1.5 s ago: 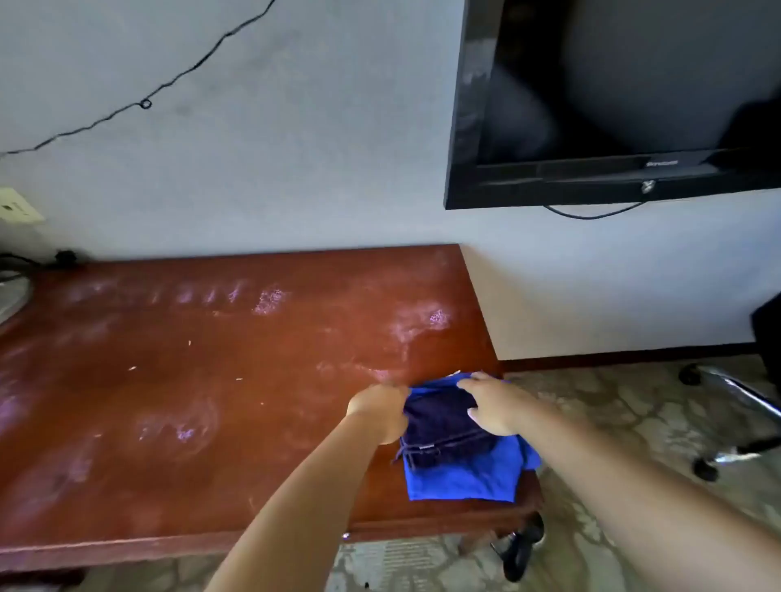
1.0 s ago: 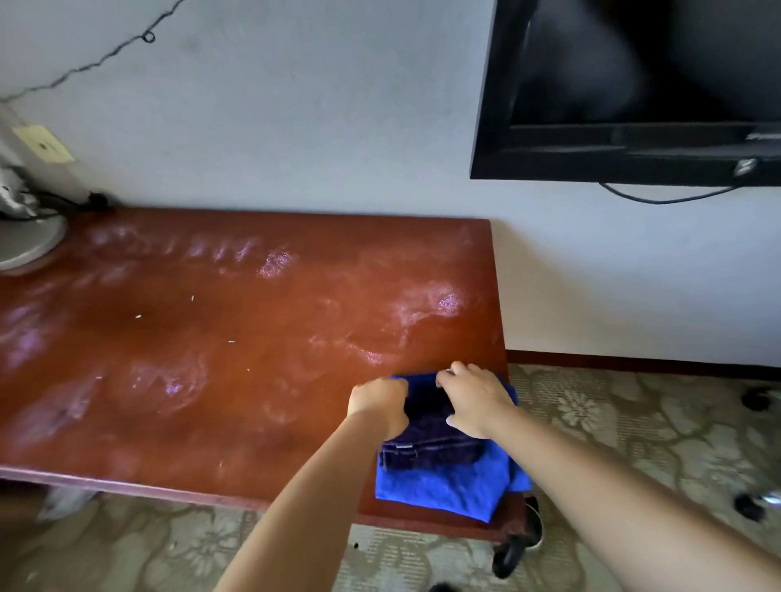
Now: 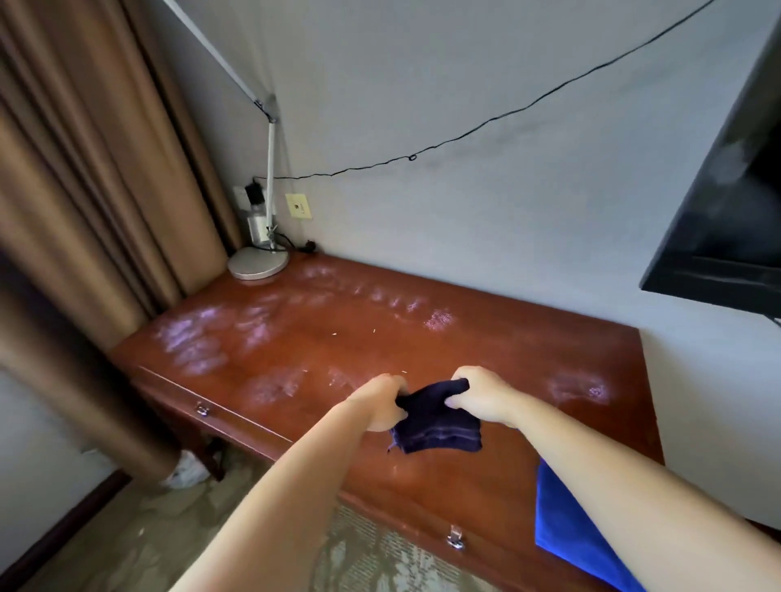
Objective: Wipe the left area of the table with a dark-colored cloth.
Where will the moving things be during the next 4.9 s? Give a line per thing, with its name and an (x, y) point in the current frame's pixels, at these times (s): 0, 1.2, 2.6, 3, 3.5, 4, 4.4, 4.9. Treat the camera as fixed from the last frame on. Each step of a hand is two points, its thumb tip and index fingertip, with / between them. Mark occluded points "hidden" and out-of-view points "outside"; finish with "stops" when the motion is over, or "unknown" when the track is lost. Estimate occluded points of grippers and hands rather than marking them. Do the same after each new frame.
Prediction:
dark purple folded cloth: (436, 417) (194, 350) (158, 363) (143, 349) (134, 334) (146, 345) (154, 338) (158, 321)
left hand: (399, 409)/(405, 399) (167, 354)/(168, 333) (145, 369)/(139, 371) (138, 349)/(129, 354) (127, 332)/(124, 329) (142, 346)/(132, 337) (149, 337)/(140, 331) (149, 322)/(149, 312)
right hand: (450, 398)/(453, 395) (214, 327)/(211, 321) (164, 367)/(165, 343) (145, 342)/(152, 327) (134, 327)/(144, 317) (145, 341)/(155, 327) (154, 336)/(165, 328) (160, 319)/(172, 307)

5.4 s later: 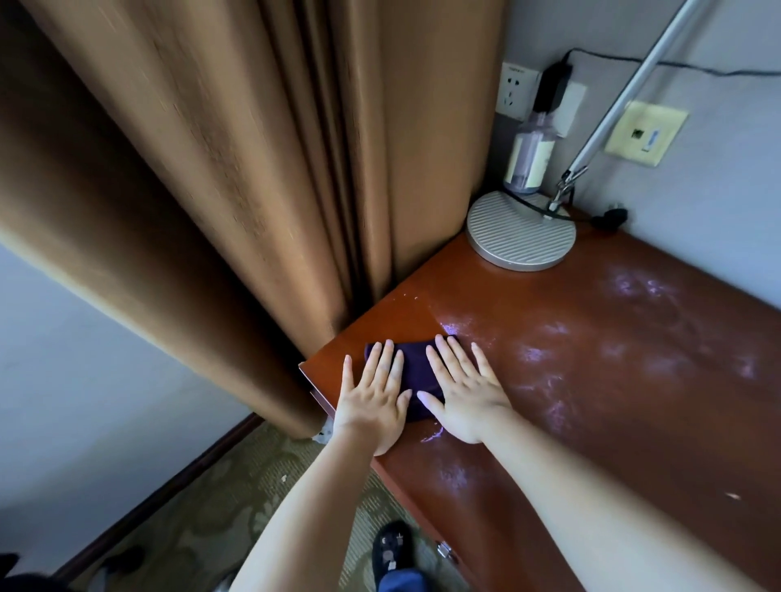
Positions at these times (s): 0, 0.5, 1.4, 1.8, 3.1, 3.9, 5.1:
dark purple folded cloth: (415, 378) (424, 325) (384, 360) (396, 309) (438, 284) (452, 307) (466, 330)
left hand: (410, 383)/(398, 344) (413, 327)/(413, 294) (382, 370)/(360, 338) (392, 319)/(370, 294) (433, 292)/(418, 265) (449, 319)/(435, 288) (455, 340)/(449, 306)
right hand: (420, 386)/(429, 336) (425, 331)/(444, 296) (404, 362)/(393, 323) (412, 311)/(402, 276) (453, 280)/(452, 251) (468, 307)/(465, 274) (480, 339)/(483, 300)

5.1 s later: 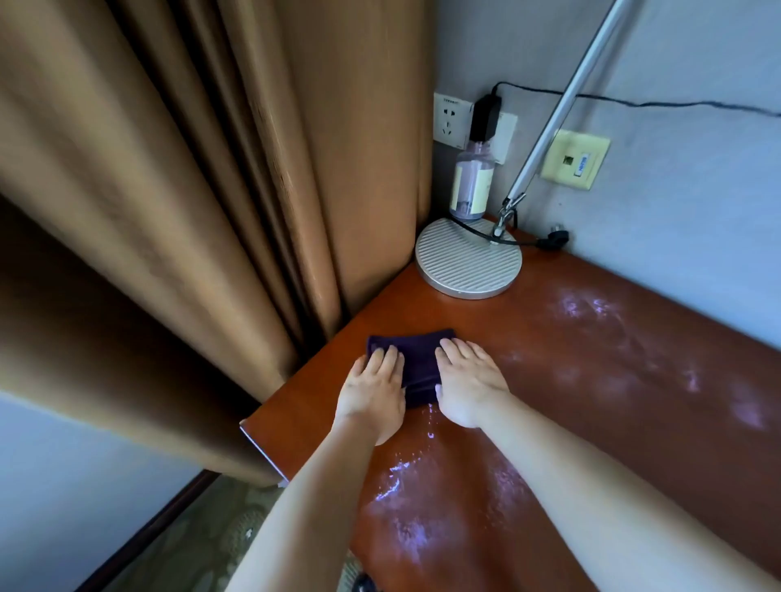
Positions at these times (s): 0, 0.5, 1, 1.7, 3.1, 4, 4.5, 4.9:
dark purple folded cloth: (419, 367) (420, 327) (426, 331) (430, 368) (431, 382) (426, 396) (429, 382) (457, 326)
left hand: (407, 380)/(400, 343) (412, 328)/(407, 305) (411, 329)/(414, 299) (417, 370)/(417, 336) (421, 389)/(423, 352) (413, 403)/(414, 365) (418, 388)/(421, 350) (446, 330)/(451, 299)
right hand: (433, 376)/(434, 334) (432, 331)/(431, 301) (437, 339)/(442, 308) (443, 374)/(446, 337) (444, 390)/(445, 353) (439, 409)/(441, 367) (442, 394)/(445, 353) (464, 338)/(474, 304)

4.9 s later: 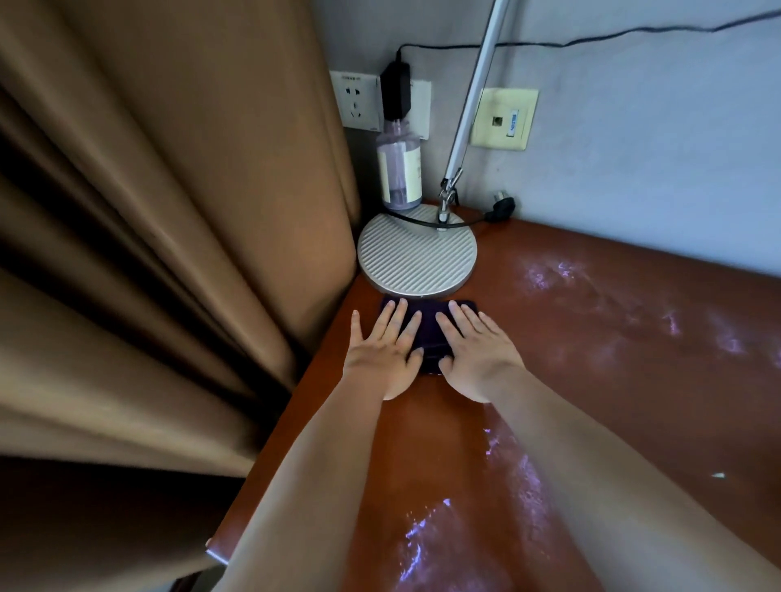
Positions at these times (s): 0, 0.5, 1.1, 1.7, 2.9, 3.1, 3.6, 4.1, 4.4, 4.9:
dark purple folded cloth: (430, 336) (436, 400) (451, 429) (458, 340) (489, 346) (490, 338) (483, 437) (486, 401) (501, 343) (507, 353)
left hand: (419, 343)/(414, 306) (422, 413)/(416, 369) (433, 431)/(428, 384) (442, 340)/(442, 304) (477, 349)/(474, 310) (479, 340)/(478, 304) (471, 448)/(467, 397) (473, 407)/(474, 361) (491, 348)/(492, 309) (494, 358)/(496, 319)
right hand: (441, 348)/(440, 305) (454, 418)/(449, 371) (475, 447)/(465, 394) (473, 356)/(471, 315) (499, 358)/(503, 320) (499, 349)/(503, 313) (496, 469)/(498, 413) (494, 427)/(499, 376) (505, 363)/(513, 320) (511, 377)/(519, 331)

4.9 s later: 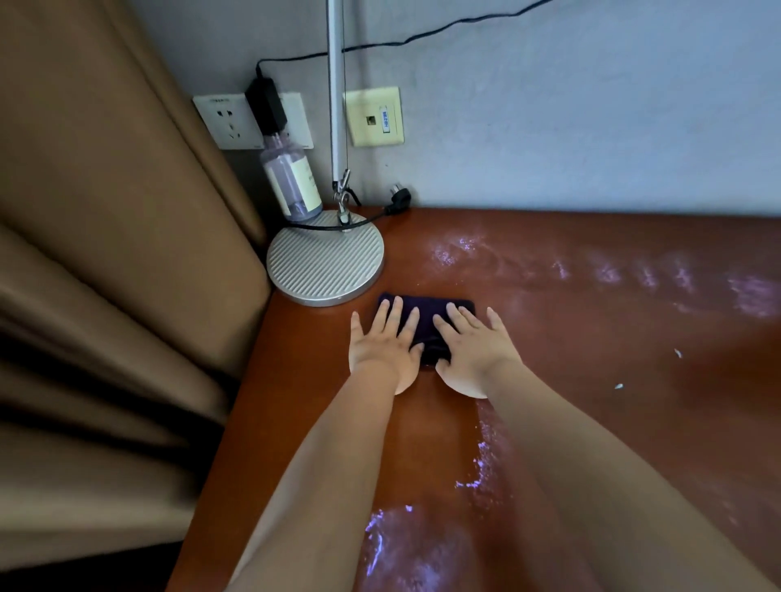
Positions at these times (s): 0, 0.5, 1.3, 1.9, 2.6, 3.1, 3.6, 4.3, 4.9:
dark purple folded cloth: (428, 331) (431, 394) (400, 360) (367, 456) (341, 458) (334, 468) (341, 544) (313, 512) (386, 573)
left hand: (418, 338)/(413, 302) (421, 402)/(413, 358) (390, 369)/(383, 329) (346, 477)/(342, 423) (316, 450)/(312, 448) (309, 474)/(307, 404) (319, 566)/(299, 482) (290, 527)/(278, 447) (367, 581)/(327, 526)
right hand: (435, 351)/(434, 308) (438, 425)/(436, 369) (403, 386)/(408, 336) (411, 471)/(373, 419) (355, 432)/(325, 400) (349, 443)/(328, 397) (356, 511)/(324, 461) (331, 479)/(306, 432) (415, 556)/(369, 506)

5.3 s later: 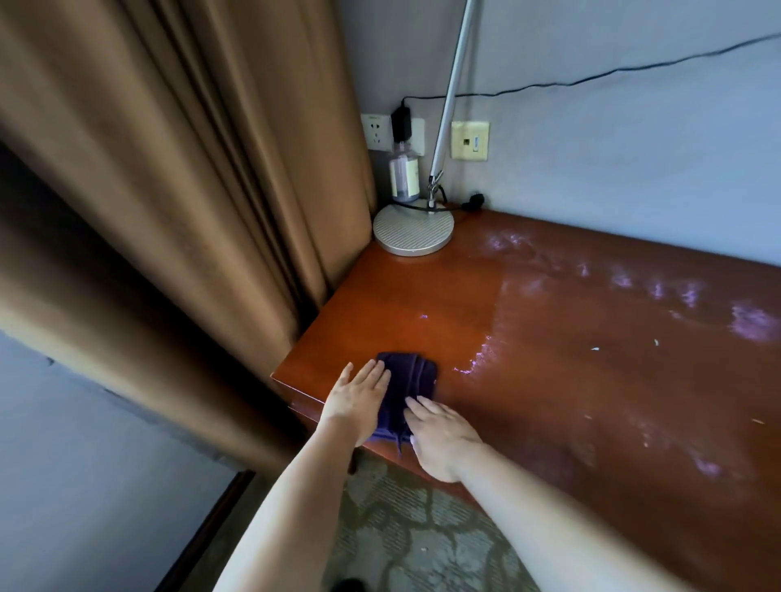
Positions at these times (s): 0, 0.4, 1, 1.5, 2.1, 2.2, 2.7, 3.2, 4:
dark purple folded cloth: (403, 393) (396, 398) (400, 404) (416, 395) (440, 359) (437, 362) (418, 384) (443, 333) (443, 378)
left hand: (364, 405)/(388, 361) (363, 385)/(407, 363) (372, 390)/(396, 379) (398, 388)/(411, 360) (423, 359)/(436, 333) (423, 364)/(432, 335) (403, 385)/(412, 353) (426, 329)/(437, 305) (424, 371)/(440, 349)
right hand: (412, 428)/(401, 395) (400, 431)/(399, 418) (401, 435)/(415, 419) (415, 403)/(448, 386) (445, 365)/(471, 343) (441, 367)/(468, 347) unknown

